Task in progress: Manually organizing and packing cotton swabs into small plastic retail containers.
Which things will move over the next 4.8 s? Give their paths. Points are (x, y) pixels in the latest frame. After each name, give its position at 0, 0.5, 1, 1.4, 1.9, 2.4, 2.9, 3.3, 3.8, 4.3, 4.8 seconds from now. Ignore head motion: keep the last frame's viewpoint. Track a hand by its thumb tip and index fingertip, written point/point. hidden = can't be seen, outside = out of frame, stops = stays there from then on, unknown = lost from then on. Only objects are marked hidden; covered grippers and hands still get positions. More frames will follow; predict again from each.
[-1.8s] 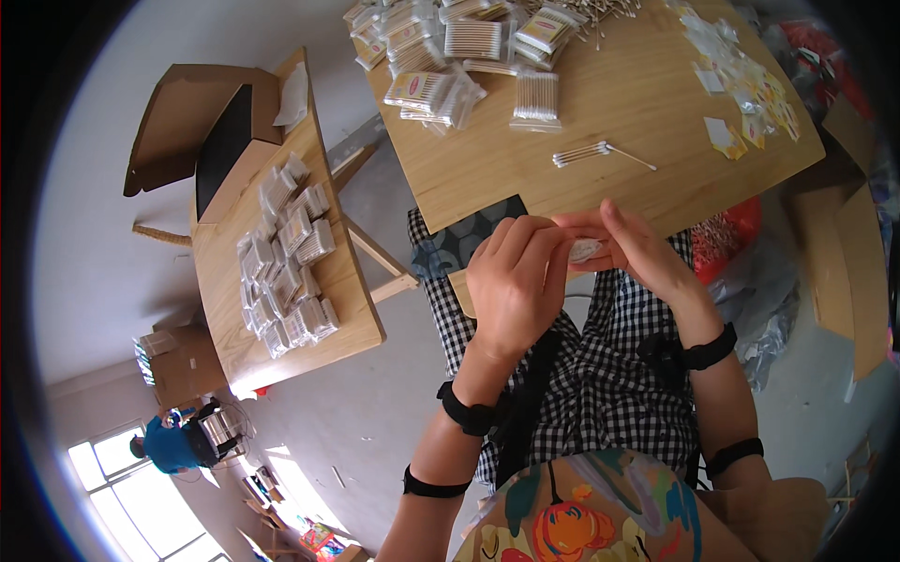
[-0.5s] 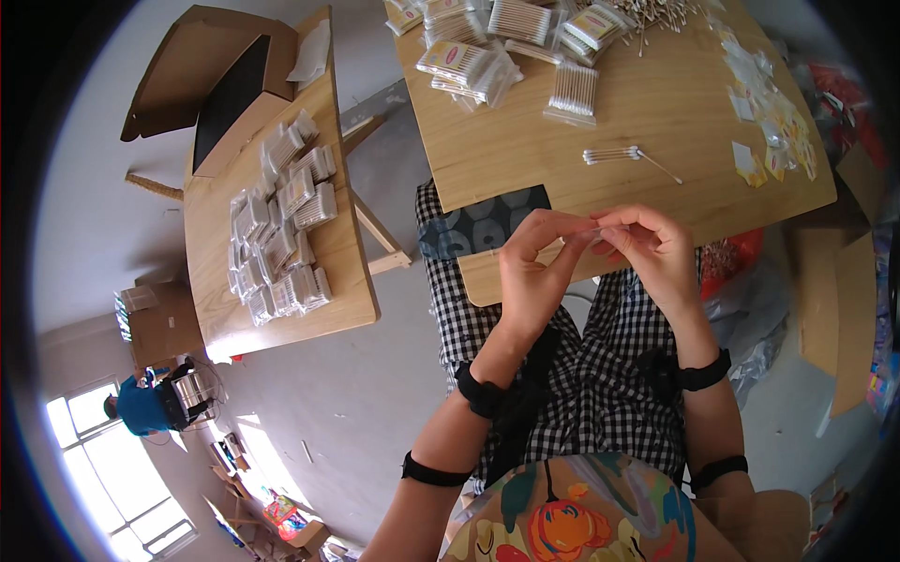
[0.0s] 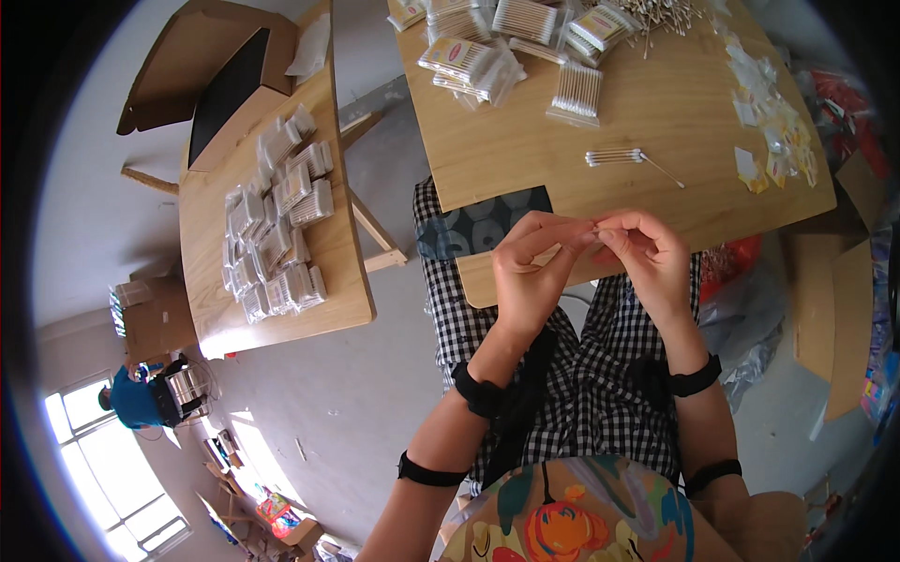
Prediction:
left hand: (588, 239)/(588, 225) (573, 243)/(575, 234) (575, 248)/(578, 237) (588, 244)/(589, 224) (584, 244)/(584, 228) (583, 245)/(583, 230) (578, 254)/(577, 242) (566, 239)/(555, 229) (562, 244)/(557, 235) (570, 242)/(558, 237) (569, 239)/(560, 245)
right hand: (608, 233)/(602, 231) (602, 235)/(604, 231) (611, 228)/(600, 226) (616, 234)/(606, 222) (617, 235)/(609, 230) (615, 235)/(607, 231) (612, 240)/(609, 231) (607, 168)/(615, 138) (594, 182)/(597, 140) (600, 168)/(607, 129) (627, 173)/(645, 141)

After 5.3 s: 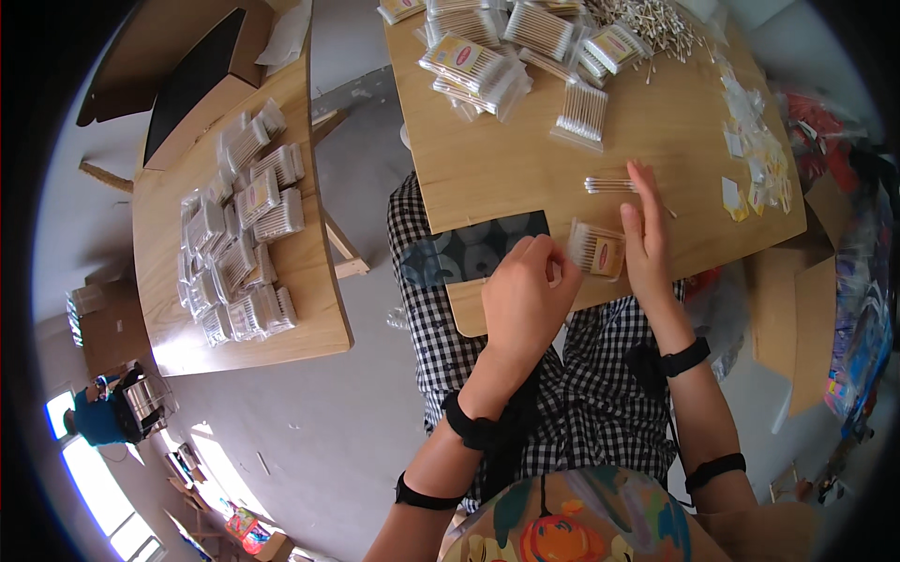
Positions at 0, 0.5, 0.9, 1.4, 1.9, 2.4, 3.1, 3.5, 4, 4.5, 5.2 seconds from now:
clear plastic packet of cotton swabs with yellow label: (596, 250) (583, 263) (590, 262) (581, 261) (584, 263) (579, 264) (586, 261) (587, 263) (583, 343) (615, 399) (622, 407)
left hand: (563, 265)/(554, 265) (572, 274)/(573, 256) (579, 273)/(579, 260) (564, 275)/(573, 254) (575, 268)/(573, 253) (562, 265)/(571, 252) (570, 261)/(574, 250) (572, 269)/(576, 259) (581, 373)/(564, 337) (613, 455)/(602, 367) (616, 463)/(606, 365)
right hand: (618, 207)/(630, 166) (595, 262)/(591, 256) (599, 265)/(600, 264) (594, 258)/(593, 256) (591, 265)/(595, 258) (599, 264)/(602, 261) (600, 258)/(606, 256) (604, 260)/(609, 261) (642, 329)/(633, 313) (660, 335)/(651, 343) (609, 328)/(592, 347)

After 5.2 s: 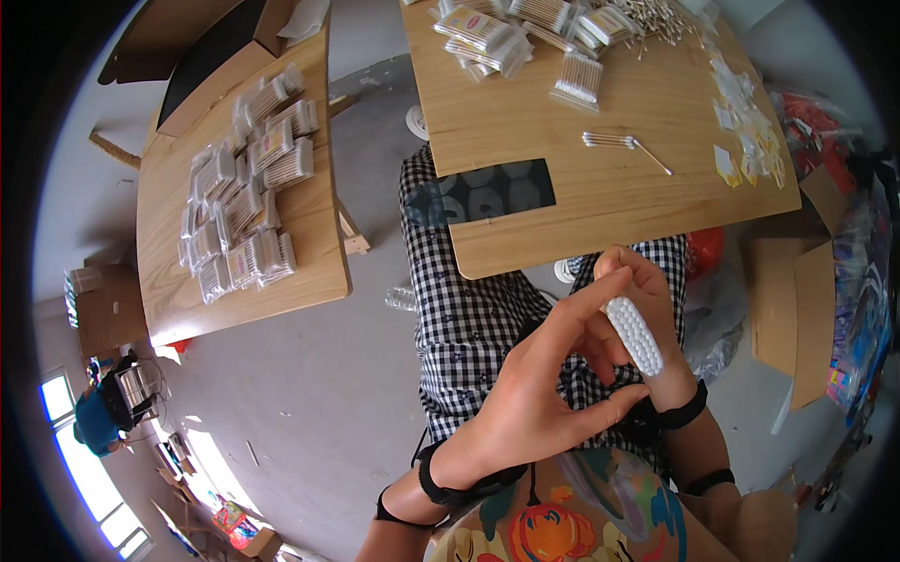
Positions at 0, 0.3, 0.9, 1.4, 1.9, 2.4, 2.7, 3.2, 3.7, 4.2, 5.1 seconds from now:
clear plastic packet of cotton swabs with yellow label: (634, 334) (627, 343) (618, 408) (619, 410) (615, 406) (611, 295) (604, 299) (601, 303) (597, 282) (612, 258) (617, 271)
left hand: (632, 400)/(615, 273) (623, 394)/(615, 295) (622, 447)/(644, 400) (616, 441)/(639, 399) (623, 437)/(637, 389) outside outside/(731, 551) (569, 335)/(577, 296) (568, 309)/(560, 275) (577, 281)/(572, 255) (591, 271)/(608, 238)
right hand: (613, 258)/(597, 281) (595, 273)/(587, 296) (563, 360)/(539, 360) (566, 363)/(543, 366) (559, 354)/(549, 367) (598, 262)/(583, 277) (603, 262)/(585, 282) (644, 256)/(630, 271) (640, 280)/(645, 267) (649, 267)/(657, 261) (645, 261)/(649, 259)

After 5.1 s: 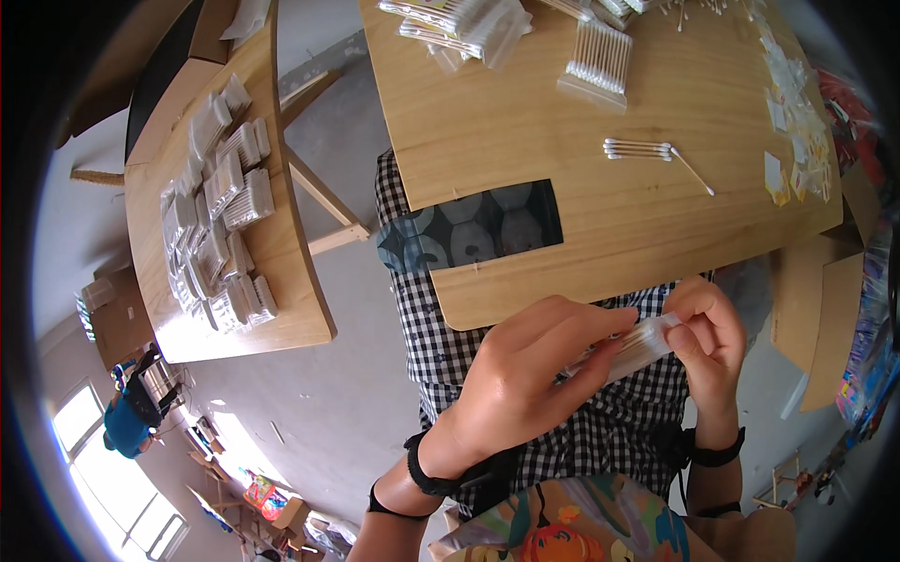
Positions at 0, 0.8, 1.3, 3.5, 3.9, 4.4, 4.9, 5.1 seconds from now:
clear plastic packet of cotton swabs with yellow label: (630, 348) (610, 436) (618, 438) (594, 382) (594, 379) (593, 381) (621, 399) (627, 396)
left hand: (597, 348)/(624, 319) (604, 418)/(626, 364) (600, 433)/(631, 379) (551, 371)/(598, 327) (508, 347)/(565, 317) (534, 375)/(568, 342) (570, 421)/(581, 406) (568, 412)/(582, 401)
right hand: (666, 334)/(673, 325) (635, 399)/(639, 392) (627, 413)/(634, 406) (586, 421)/(585, 369) (595, 418)/(601, 366) (601, 415)/(597, 367) (642, 400)/(637, 373) (650, 399)/(648, 374)

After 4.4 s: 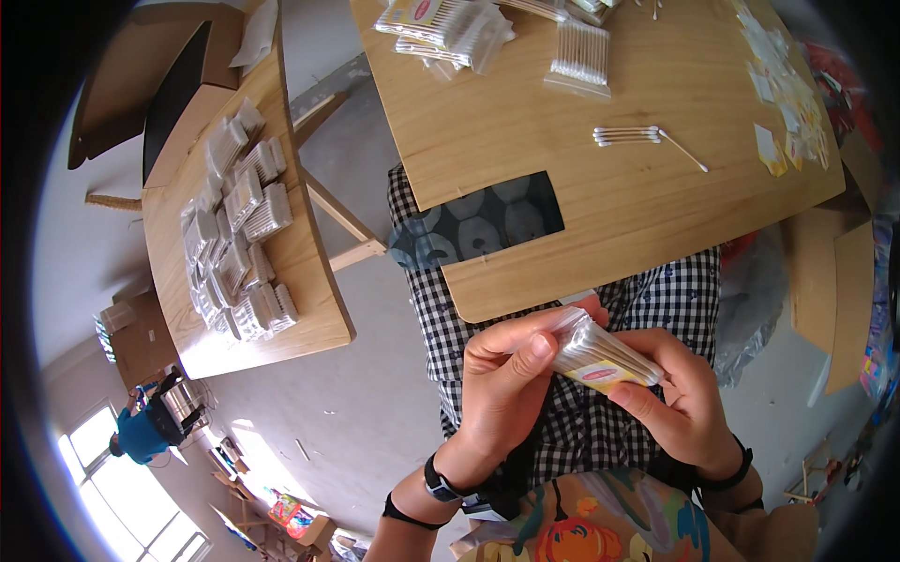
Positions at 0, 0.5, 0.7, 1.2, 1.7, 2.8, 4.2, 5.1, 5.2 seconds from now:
clear plastic packet of cotton swabs with yellow label: (599, 355) (629, 371) (635, 369) (660, 367) (673, 365) (671, 382) (656, 446) stops
left hand: (538, 348)/(569, 317) (579, 398)/(587, 378) (578, 390)/(589, 373) (611, 422)/(619, 403) (638, 400)/(634, 367) (642, 412)/(633, 362) (598, 444)/(606, 433) (600, 449)/(598, 437) (607, 449)/(603, 437)
right hand: (611, 392)/(604, 345) (652, 374)/(643, 345) (660, 372)/(653, 344) (691, 361)/(664, 307) (680, 304)/(620, 319) (746, 373)/(728, 351) (645, 549)/(695, 490) (655, 553)/(700, 489) (670, 548)/(710, 480)

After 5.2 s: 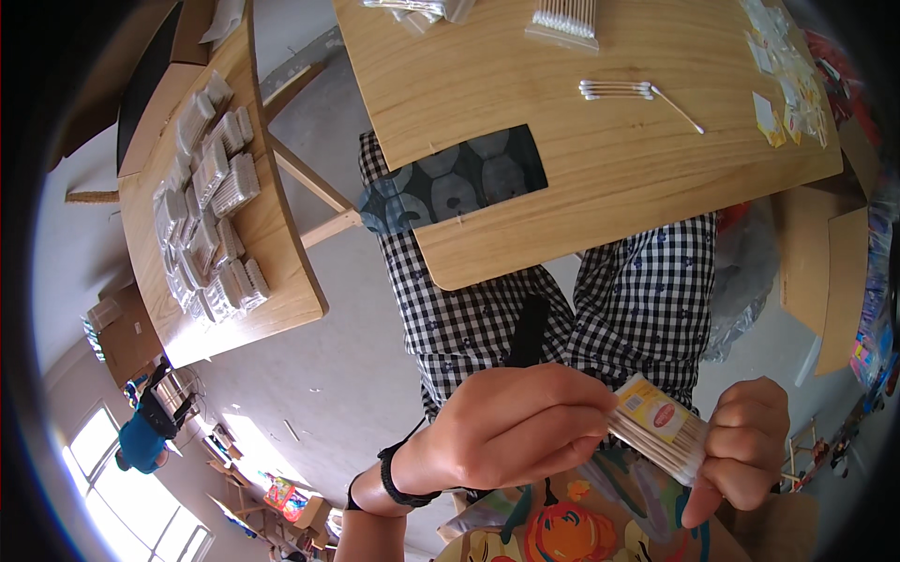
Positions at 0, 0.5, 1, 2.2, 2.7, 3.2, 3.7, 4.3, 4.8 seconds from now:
clear plastic packet of cotton swabs with yellow label: (658, 427) (662, 425) (659, 418) (648, 407) (656, 414) (644, 451) (654, 464) (643, 432) (636, 423)
left hand: (600, 431)/(596, 418) (605, 429)/(603, 414) (604, 421)/(599, 386) (592, 395)/(590, 376) (589, 408)/(593, 384) (575, 462)/(637, 423) (585, 468)/(637, 430) (586, 468)/(606, 441) (594, 476)/(618, 441)
right hand: (670, 540)/(712, 466) (687, 531)/(718, 458) (669, 527)/(711, 460) (637, 504)/(690, 461) (662, 502)/(715, 443) (678, 512)/(712, 439) (690, 523)/(715, 452) (630, 513)/(694, 466) (610, 515)/(669, 471)

